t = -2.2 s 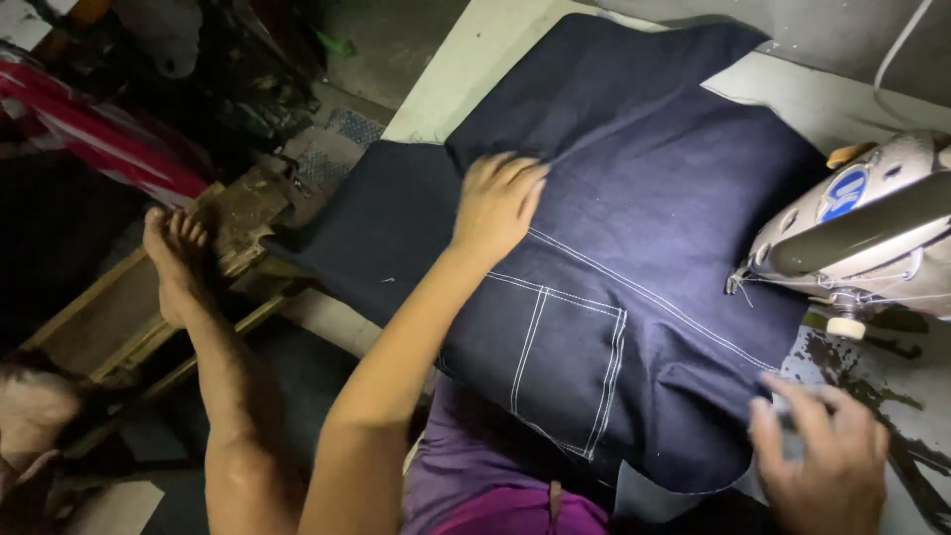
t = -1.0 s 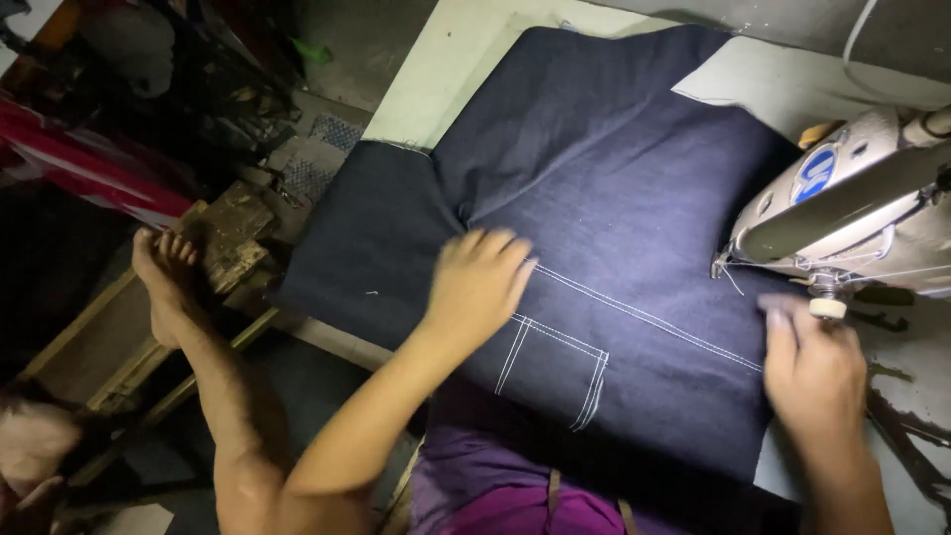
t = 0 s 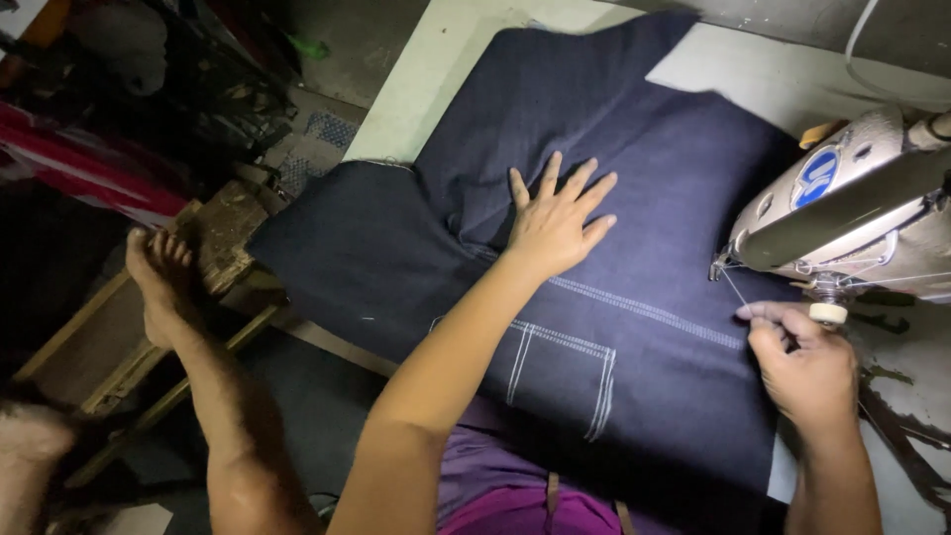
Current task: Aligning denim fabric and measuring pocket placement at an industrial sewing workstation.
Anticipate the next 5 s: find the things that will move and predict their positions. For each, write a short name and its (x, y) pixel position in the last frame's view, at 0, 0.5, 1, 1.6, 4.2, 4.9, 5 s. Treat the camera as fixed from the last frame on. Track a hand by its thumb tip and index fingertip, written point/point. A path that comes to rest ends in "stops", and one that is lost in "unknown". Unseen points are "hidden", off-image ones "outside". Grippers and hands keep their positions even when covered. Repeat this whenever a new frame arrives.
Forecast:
dark denim shorts with white stitching: (535, 270) (542, 256) (541, 247) (537, 261) (548, 283) stops
yellowish measuring tape: (551, 498) (551, 498) (551, 498) (551, 498) (615, 505) (650, 440) (669, 438)
left hand: (612, 219)/(615, 176) (507, 247)/(500, 228) (473, 256)/(462, 212) (632, 297)/(653, 259) (565, 504)/(575, 504) (620, 434)/(606, 423) (642, 441)/(631, 431)
right hand: (764, 326)/(746, 315) (641, 433)/(641, 379) (604, 453)/(614, 397) (700, 388)/(717, 335) (714, 511)/(739, 474) (722, 488)/(720, 426) (672, 466)/(673, 401)

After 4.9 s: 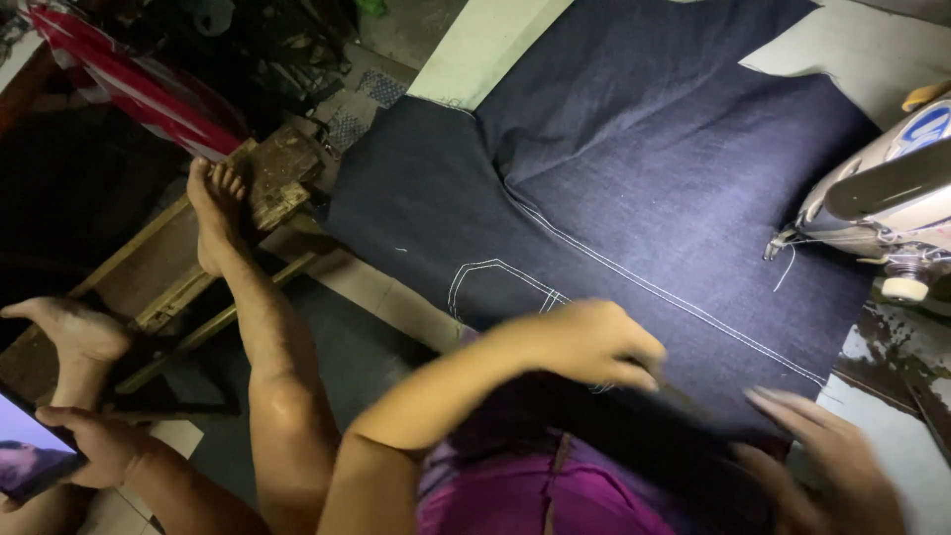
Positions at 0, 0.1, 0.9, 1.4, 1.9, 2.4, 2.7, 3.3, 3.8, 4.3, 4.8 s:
yellowish measuring tape: (681, 401) (699, 405) (676, 346) (667, 365) (693, 375) (707, 380) (727, 389) (724, 387) (724, 388) (729, 384) (763, 323)
left hand: (651, 388)/(637, 378) (673, 398)/(662, 389) (601, 349)/(625, 339) (660, 447)/(672, 382) (662, 441)/(674, 375) (683, 429)/(683, 361) (681, 431)/(684, 358) (680, 425)/(698, 366) (689, 435)/(712, 370) (684, 429)/(700, 365) (712, 358)/(714, 288)
right hand: (748, 461)/(755, 400) (700, 430)/(709, 368) (713, 376)/(713, 373) (731, 394)/(700, 361) (730, 409)/(718, 369) (769, 405)/(775, 406) (800, 428)/(802, 427) (805, 435)/(806, 432) (810, 435)/(807, 431) (809, 432)/(809, 429) (847, 355)/(853, 355)

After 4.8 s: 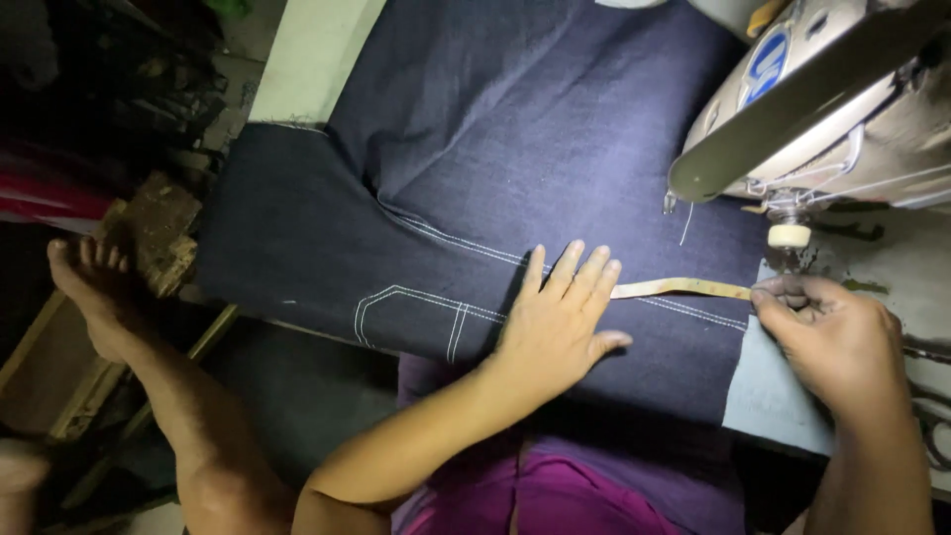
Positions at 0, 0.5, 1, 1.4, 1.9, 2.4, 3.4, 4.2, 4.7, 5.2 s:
yellowish measuring tape: (676, 285) (697, 252) (676, 277) (675, 276) (675, 277) (673, 277) (690, 285) (678, 285) (640, 277) (612, 271)
small piece of tailor's chalk: hidden hidden hidden hidden hidden hidden outside hidden hidden (645, 263)
left hand: (630, 340)/(617, 266) (645, 288)/(661, 250) (637, 333)/(651, 268) (658, 342)/(651, 270) (657, 340)/(650, 270) (654, 344)/(650, 269) (651, 347)/(656, 279) (644, 346)/(646, 281) (639, 342)/(632, 276) (633, 346)/(621, 282)
right hand: (760, 301)/(767, 297) (758, 270)/(767, 267) (750, 304)/(751, 304) (755, 301)/(760, 294) (754, 300)/(760, 293) (753, 300)/(761, 296) (797, 315)/(802, 299) unknown

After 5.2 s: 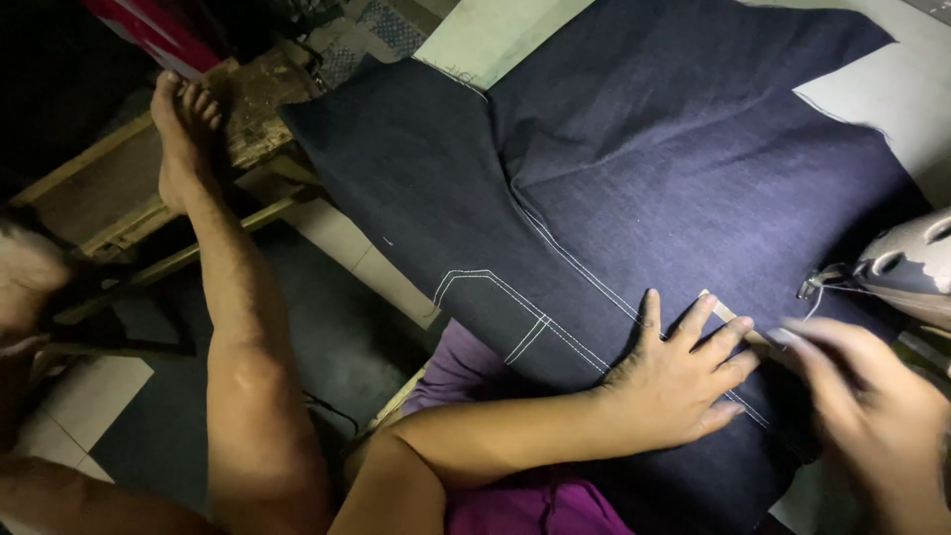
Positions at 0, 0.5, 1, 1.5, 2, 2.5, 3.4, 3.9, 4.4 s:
dark denim shorts with white stitching: (602, 265) (602, 265) (602, 265) (602, 265) (602, 265) (563, 299) (589, 300) stops
yellowish measuring tape: (750, 333) (722, 312) (723, 313) (777, 367) (774, 376) (708, 408) (769, 412) (796, 355) (803, 348)
small piece of tailor's chalk: (780, 339) (705, 279) (706, 273) hidden hidden hidden hidden hidden hidden
left hand: (741, 412)/(759, 348) (738, 406)/(739, 355) (738, 408)/(743, 354) (738, 414)/(764, 354) (749, 397)/(751, 361) (668, 276)/(690, 226) (740, 381)/(753, 383) (738, 310)/(739, 313) (739, 304)/(745, 303)
right hand: (801, 346)/(796, 326) (722, 290)/(703, 282) (728, 284)/(717, 279) (873, 394)/(864, 374) (794, 408)/(803, 382) (748, 452)/(755, 429) (806, 455)/(775, 430) (871, 406)/(872, 395) (875, 394)/(886, 386)

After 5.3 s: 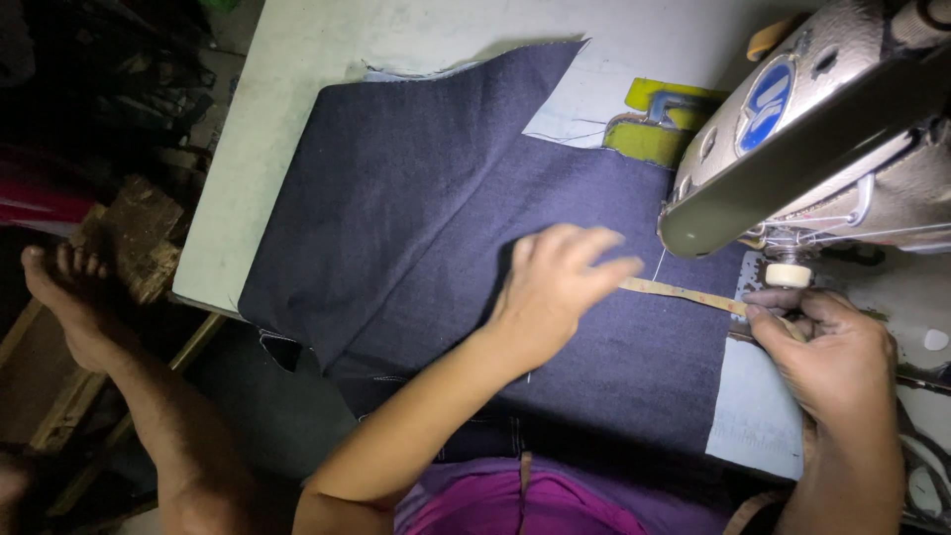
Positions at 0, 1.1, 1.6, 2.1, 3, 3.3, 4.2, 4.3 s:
yellowish measuring tape: (676, 293) (664, 295) (661, 296) (637, 386) (631, 410) (655, 314) (664, 283) (662, 283)
left hand: (591, 285)/(629, 269) (647, 368)/(633, 290) (619, 353)/(620, 294) (560, 466)/(566, 412) (591, 491)/(584, 410) (625, 405)/(608, 314) (639, 364)/(621, 279) (639, 364)/(621, 278)
right hand: (756, 311)/(757, 297) (751, 315)/(754, 305) (752, 311)/(758, 301) (740, 439)/(729, 420) (735, 431)/(728, 412) (751, 328)/(755, 315) (753, 303)/(765, 285) (753, 303)/(764, 284)

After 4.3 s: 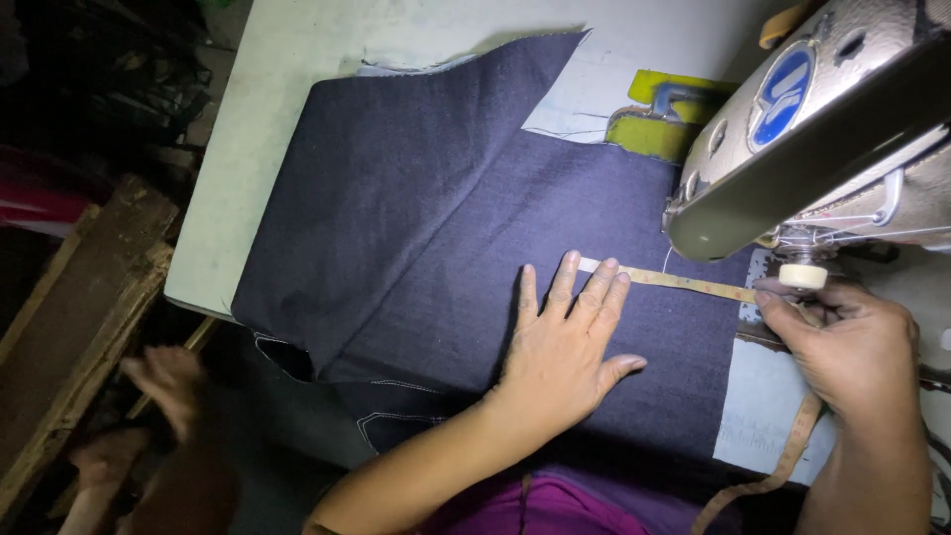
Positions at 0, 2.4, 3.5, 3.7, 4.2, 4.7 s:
dark denim shorts with white stitching: (478, 312) (478, 312) (478, 312) (478, 312) (472, 317) (506, 222)
yellowish measuring tape: (669, 281) (626, 300) (645, 353) (649, 363) outside outside
left hand: (645, 364)/(626, 276) (626, 370)/(606, 291) (621, 369)/(599, 292) (614, 401)/(619, 372) (531, 260)/(550, 210) (490, 61)/(480, 16)
right hand: (763, 301)/(774, 280) (726, 342)/(707, 320) (583, 266)/(567, 251) (704, 363)/(658, 331) unknown

